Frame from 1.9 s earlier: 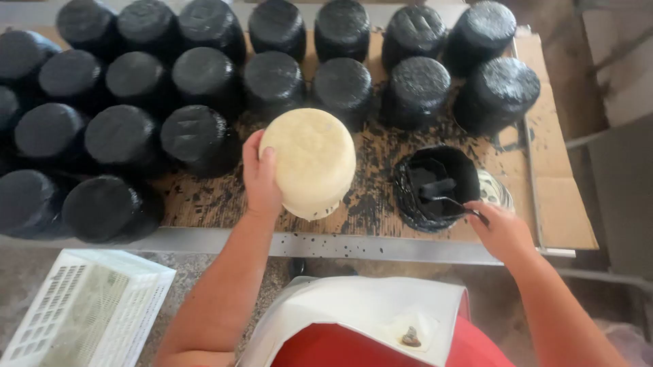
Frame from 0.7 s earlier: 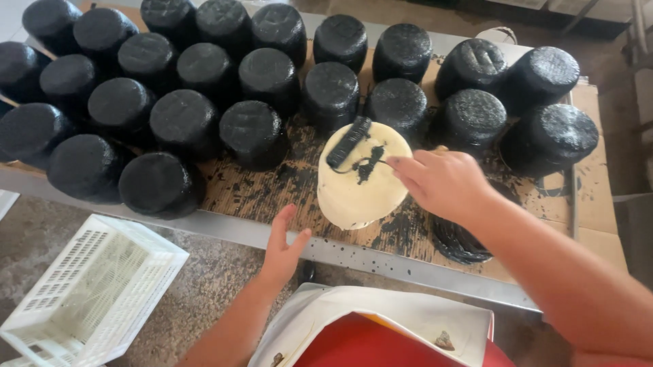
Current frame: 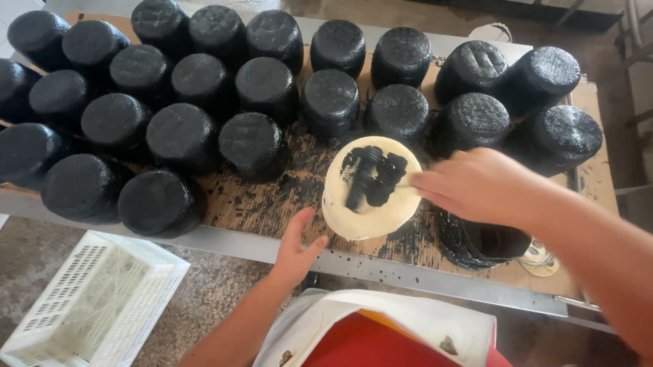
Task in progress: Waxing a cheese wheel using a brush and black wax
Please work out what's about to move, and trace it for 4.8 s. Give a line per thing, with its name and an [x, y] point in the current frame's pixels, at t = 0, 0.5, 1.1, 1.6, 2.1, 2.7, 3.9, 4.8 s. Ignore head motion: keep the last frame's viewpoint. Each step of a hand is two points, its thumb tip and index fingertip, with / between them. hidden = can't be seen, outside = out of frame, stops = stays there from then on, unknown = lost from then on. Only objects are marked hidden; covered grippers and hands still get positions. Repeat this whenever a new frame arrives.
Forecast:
small black wax roller brush: [364, 179] [351, 192] [365, 181] [372, 162] [373, 149] [390, 164] [403, 180] [395, 186]
left hand: [326, 236]/[310, 210] [326, 237]/[314, 210] [323, 246]/[308, 218] [324, 243]/[310, 217] [327, 241]/[314, 213] [338, 217]/[314, 170] [364, 228]/[324, 166] [366, 228]/[324, 168]
right hand: [421, 197]/[426, 190] [406, 193]/[395, 183] [411, 166]/[430, 168] [419, 147]/[431, 156] [416, 152]/[430, 152] [450, 180]/[442, 170] [457, 208]/[459, 209] [443, 209]/[442, 206]

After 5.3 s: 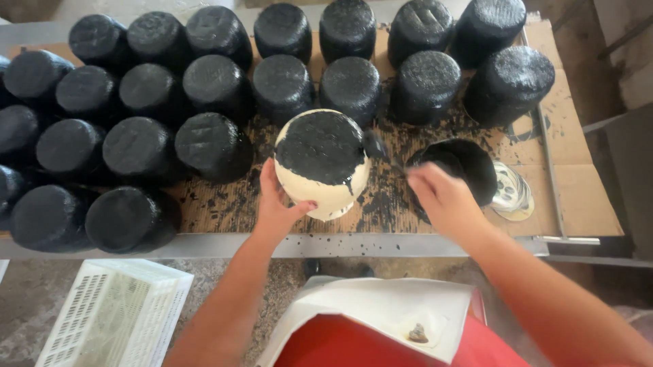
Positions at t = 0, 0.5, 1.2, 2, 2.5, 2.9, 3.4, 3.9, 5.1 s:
small black wax roller brush: [375, 149] [377, 172] [373, 170] [374, 158] [368, 132] [362, 124] [372, 142] [372, 158] [368, 173]
left hand: [318, 209]/[268, 161] [314, 209]/[268, 163] [328, 214]/[270, 170] [331, 215]/[270, 186] [331, 215]/[270, 186] [328, 213]/[267, 187] [327, 213]/[266, 185] [328, 213]/[265, 184] [254, 166]/[269, 151]
right hand: [413, 185]/[409, 179] [405, 209]/[399, 213] [394, 201]/[388, 205] [390, 192]/[383, 193] [392, 169]/[385, 171] [391, 161]/[388, 165] [399, 182]/[393, 183] [401, 198]/[393, 197] [388, 207]/[380, 200]

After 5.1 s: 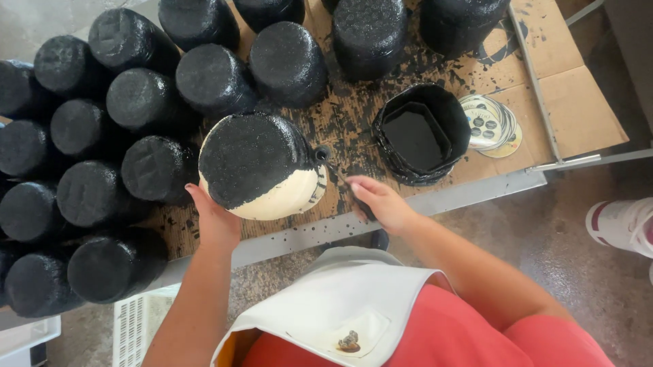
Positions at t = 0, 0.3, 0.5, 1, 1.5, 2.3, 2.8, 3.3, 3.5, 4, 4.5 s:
small black wax roller brush: [323, 157] [327, 175] [318, 147] [308, 129] [317, 132] [320, 133] [313, 130] [331, 177] [306, 137] [314, 148] [316, 166]
left hand: [188, 194]/[208, 168] [193, 185]/[215, 161] [191, 186]/[209, 159] [193, 202]/[210, 177] [199, 215]/[216, 197] [204, 215]/[220, 195] [203, 210]/[221, 187] [205, 205]/[224, 179] [206, 210]/[227, 182] [204, 210]/[224, 187] [204, 211]/[223, 188]
right hand: [354, 187]/[344, 182] [361, 200]/[353, 198] [351, 175]/[344, 175] [345, 155]/[341, 159] [352, 164]/[346, 159] [354, 167]/[346, 163] [343, 162]/[338, 161] [361, 212]/[355, 212] [336, 172]/[333, 170] [344, 185]/[341, 184] [351, 205]/[345, 201]

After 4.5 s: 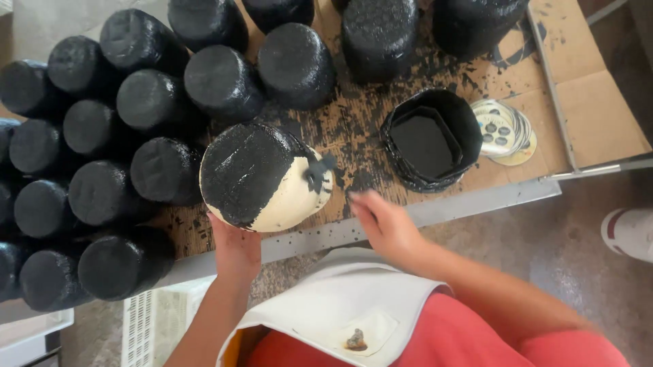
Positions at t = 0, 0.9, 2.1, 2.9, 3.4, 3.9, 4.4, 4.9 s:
small black wax roller brush: [321, 171] [320, 178] [325, 193] [297, 172] [308, 182] [327, 161] [330, 164] [332, 171]
left hand: [208, 215]/[228, 191] [211, 220]/[230, 195] [200, 197]/[230, 185] [200, 194]/[231, 182] [196, 196]/[230, 184] [199, 195]/[230, 184] stops
right hand: [357, 211]/[351, 208] [363, 220]/[357, 213] [348, 242]/[346, 237] [337, 233]/[324, 213] [338, 235]/[340, 234] [347, 208]/[346, 202] [350, 207]/[350, 202] [350, 211]/[346, 216]

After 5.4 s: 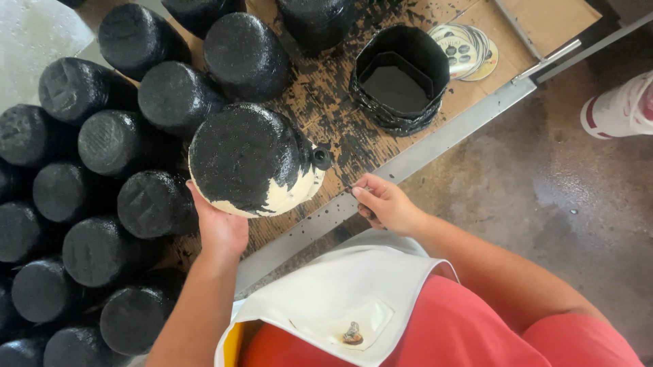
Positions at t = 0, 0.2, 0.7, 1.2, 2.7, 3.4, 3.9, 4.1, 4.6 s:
pale cheese wheel: [251, 160] [249, 163] [243, 161] [243, 160] [242, 150] stops
small black wax roller brush: [322, 159] [315, 149] [313, 158] [314, 163] [297, 120] [292, 124] [300, 100] [273, 87] [282, 110]
left hand: [190, 179]/[212, 159] [190, 195]/[214, 171] [193, 205]/[220, 187] [191, 201]/[221, 181] [192, 203]/[220, 186] [191, 202]/[221, 187] [194, 202]/[220, 186] stops
right hand: [357, 190]/[355, 192] [352, 174]/[352, 178] [349, 186]/[351, 190] [351, 190]/[350, 194] [344, 151]/[341, 152] [342, 152]/[340, 152] [357, 122]/[354, 126] [331, 109]/[334, 121] [341, 130]/[339, 142]

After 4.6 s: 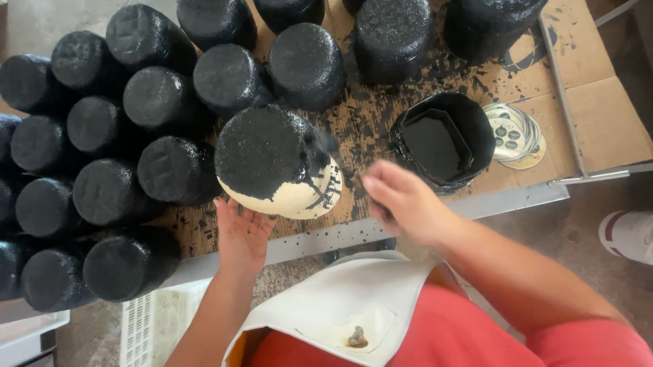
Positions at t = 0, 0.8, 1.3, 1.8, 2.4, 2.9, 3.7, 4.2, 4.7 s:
small black wax roller brush: [322, 145] [327, 131] [328, 130] [342, 153] [325, 158] [338, 179] [395, 109] [436, 137] [427, 138]
left hand: [212, 199]/[240, 186] [215, 197]/[242, 186] [214, 195]/[242, 185] [202, 169]/[237, 155] [203, 162]/[240, 155] [201, 165]/[236, 156] [217, 214]/[240, 202] [219, 238]/[242, 226] [216, 249]/[240, 236]
right hand: [369, 183]/[363, 192] [354, 171]/[350, 177] [349, 166]/[348, 173] [378, 204]/[373, 184] [366, 214]/[360, 202] [383, 213]/[373, 206] [439, 148]/[432, 137] [459, 147]/[462, 153] [472, 145]/[468, 145]

